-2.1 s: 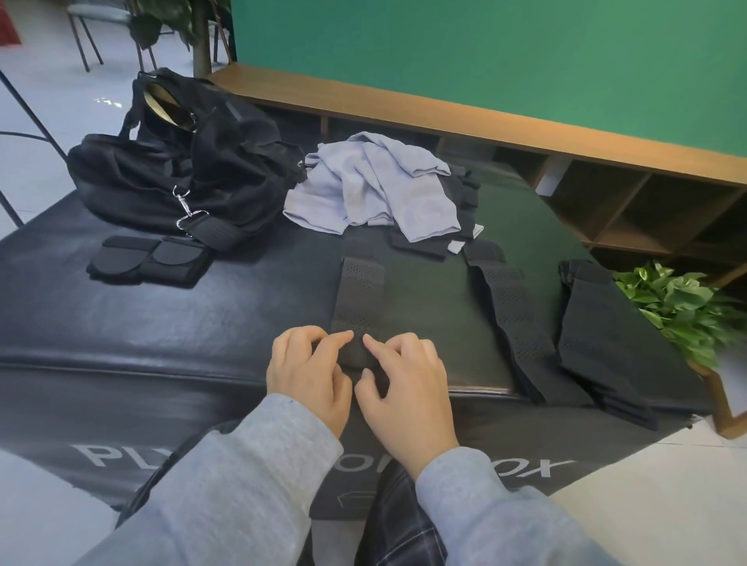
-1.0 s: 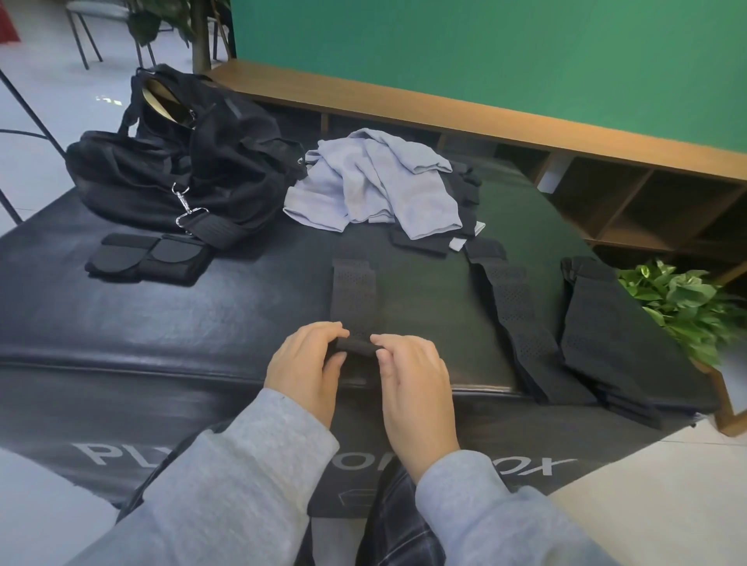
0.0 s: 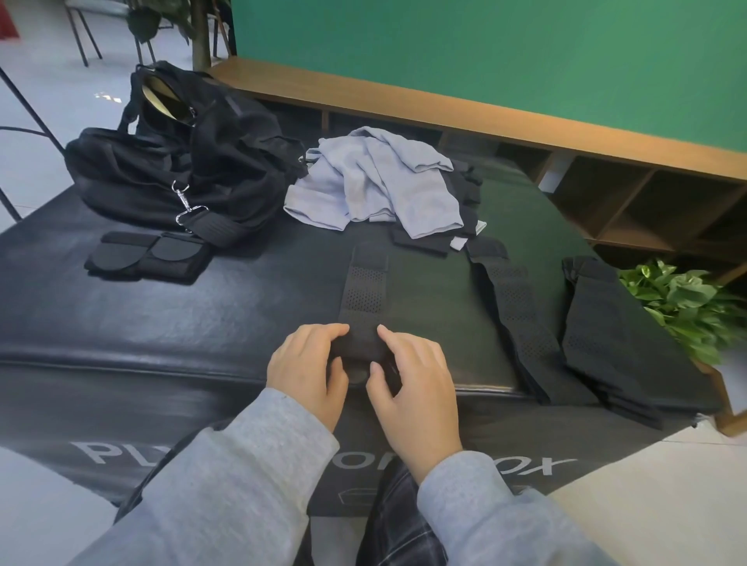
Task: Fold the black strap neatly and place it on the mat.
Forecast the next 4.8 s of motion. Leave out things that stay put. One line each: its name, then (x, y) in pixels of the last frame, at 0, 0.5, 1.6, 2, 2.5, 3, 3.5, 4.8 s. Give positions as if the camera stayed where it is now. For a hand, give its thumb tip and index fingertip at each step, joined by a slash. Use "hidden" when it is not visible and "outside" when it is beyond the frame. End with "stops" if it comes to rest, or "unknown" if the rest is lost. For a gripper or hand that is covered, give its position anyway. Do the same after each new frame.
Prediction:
black elastic strap: (364, 315) (364, 314) (369, 331) (365, 323) (364, 320) (362, 323) (352, 327) (228, 332)
left hand: (335, 365)/(343, 331) (329, 367)/(341, 336) (344, 352)/(348, 340) (348, 365)/(348, 337) (344, 388)/(346, 350) (373, 378)/(350, 339) (354, 379)/(333, 358) (227, 345)/(214, 343)
right hand: (376, 361)/(379, 326) (378, 358)/(378, 331) (385, 358)/(385, 347) (382, 355)/(381, 335) (380, 358)/(374, 334) (385, 320)/(394, 294) (379, 297)/(374, 284) (287, 371)/(281, 326)

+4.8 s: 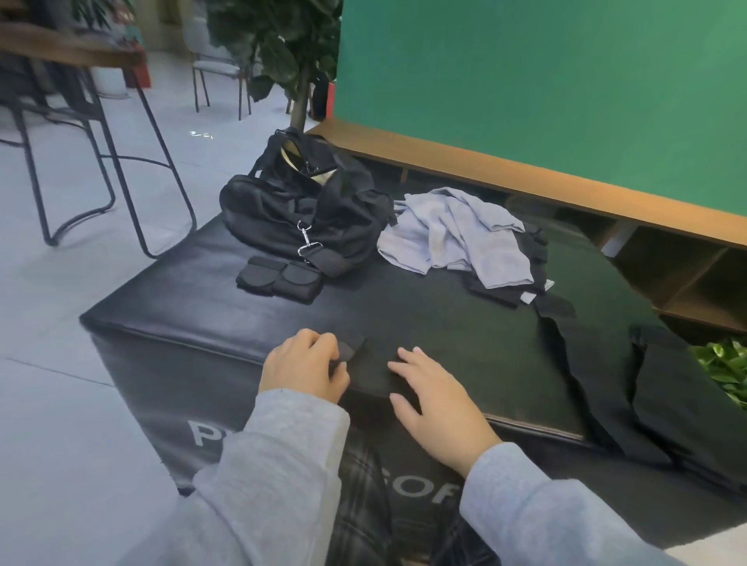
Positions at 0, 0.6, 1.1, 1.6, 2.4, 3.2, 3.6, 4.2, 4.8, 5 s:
black elastic strap: (344, 348) (269, 313) (264, 262) stops
black elastic strap: (589, 371) (589, 371) (589, 371) (589, 371) (589, 371) (589, 371) (596, 376) (595, 377) (572, 370) (560, 370)
left hand: (341, 358)/(331, 355) (262, 331)/(256, 325) (268, 277)/(263, 276) (287, 285)/(282, 275) (478, 418)/(465, 395) (471, 420)/(460, 397) (467, 422)/(461, 399) (469, 421)/(460, 401) (478, 423)/(475, 398) (515, 428)/(518, 387)
right hand: (390, 387)/(384, 349) (382, 387)/(381, 336) (390, 369)/(380, 327) (388, 368)/(385, 323) (556, 403)/(550, 373) (610, 425)/(635, 413) (610, 428)/(615, 413) (605, 411)/(601, 410) (564, 396)/(564, 393) (543, 403)/(543, 400)

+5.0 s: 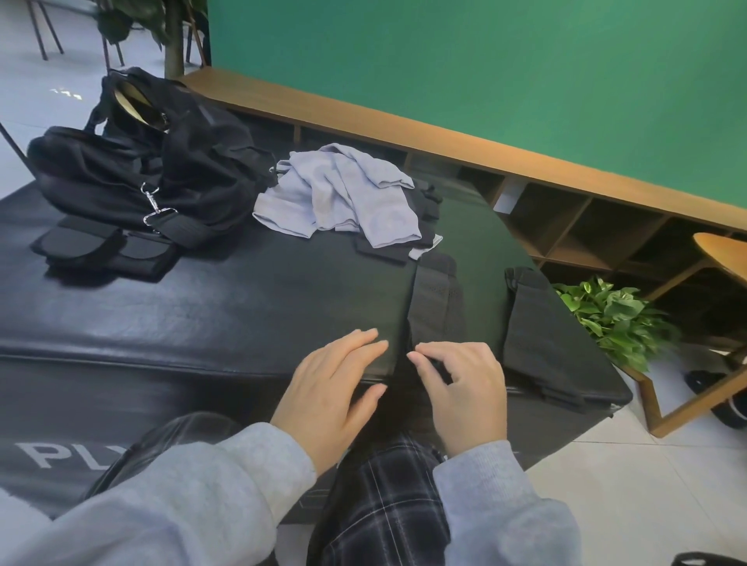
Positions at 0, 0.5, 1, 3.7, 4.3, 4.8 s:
black elastic strap: (430, 320) (418, 322) (406, 313) (335, 330) (325, 328) (322, 325)
black elastic strap: hidden hidden (445, 323) (419, 324) stops
left hand: (380, 385)/(384, 343) (397, 349)/(398, 337) (376, 346)/(381, 337) (313, 365)/(313, 333) (304, 351)/(308, 349) (302, 364)/(294, 340)
right hand: (411, 355)/(412, 352) (446, 310)/(433, 294) (430, 323)/(431, 298) (346, 328)/(348, 300) (335, 323)/(350, 294) (354, 360)/(349, 339)

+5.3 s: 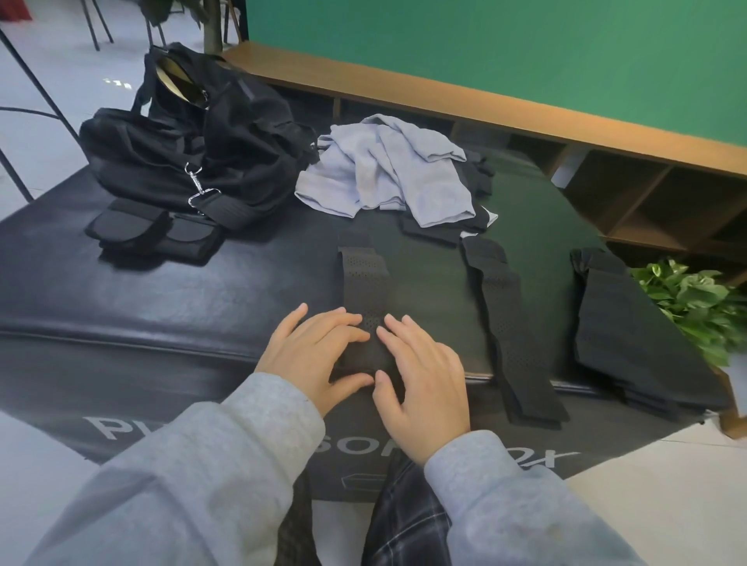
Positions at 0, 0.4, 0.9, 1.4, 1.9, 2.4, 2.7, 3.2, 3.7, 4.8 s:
black elastic strap: (366, 309) (371, 313) (380, 310) (377, 311) (379, 313) (382, 323) (384, 321) (385, 320) (380, 327) (377, 336)
left hand: (372, 372)/(364, 342) (357, 345)/(355, 333) (355, 342)/(351, 340) (362, 349)/(359, 320) (343, 341)/(355, 323) (363, 341)/(361, 324) (363, 341)/(356, 338) (363, 348)/(371, 317) (364, 351)/(364, 325) (364, 341)/(363, 323)
right hand: (380, 367)/(377, 328) (390, 355)/(377, 334) (394, 348)/(404, 339) (382, 354)/(389, 320) (395, 349)/(391, 327) (396, 343)/(402, 322) (405, 343)/(409, 342) (395, 347)/(401, 319) (389, 350)/(393, 323) (389, 349)/(391, 338)

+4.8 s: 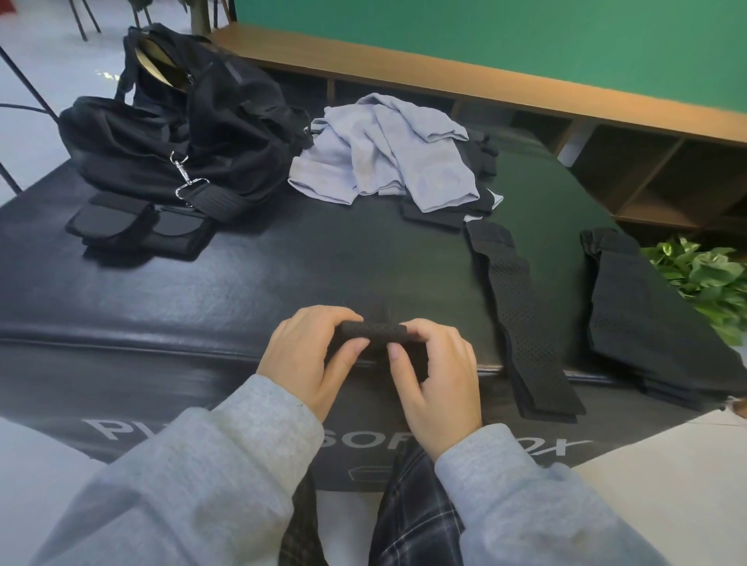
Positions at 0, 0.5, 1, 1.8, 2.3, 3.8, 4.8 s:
black elastic strap: (378, 330) (372, 320) (374, 315) (371, 320) (364, 335) (173, 254) (167, 203)
left hand: (365, 336)/(363, 317) (349, 333)/(338, 301) (342, 323)/(353, 302) (363, 343)/(353, 318) (360, 338)/(360, 314) (134, 279)/(122, 250) (153, 263)/(139, 226)
right hand: (391, 344)/(393, 331) (393, 341)/(396, 326) (396, 340)/(395, 316) (390, 339)/(392, 300) (372, 356)/(373, 316) (205, 263)/(185, 256) (181, 224)/(174, 204)

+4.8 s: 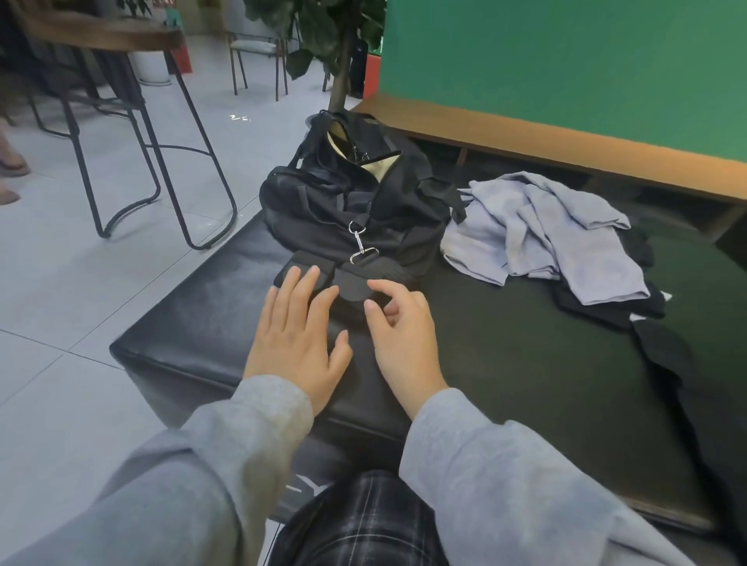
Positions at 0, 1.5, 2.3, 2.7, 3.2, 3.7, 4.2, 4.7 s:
black elastic strap: (704, 422) (704, 422) (691, 442) (695, 441) (692, 450) (692, 467) (683, 460) (676, 462)
left hand: (341, 333)/(327, 294) (552, 517)/(509, 457) (552, 516)/(508, 461) (555, 516)/(509, 461) (556, 516)/(506, 466) (558, 516)/(508, 472) (719, 542)/outside (667, 481)/(686, 471)
right hand: (369, 300)/(364, 280) outside outside outside outside outside (738, 511)/outside outside

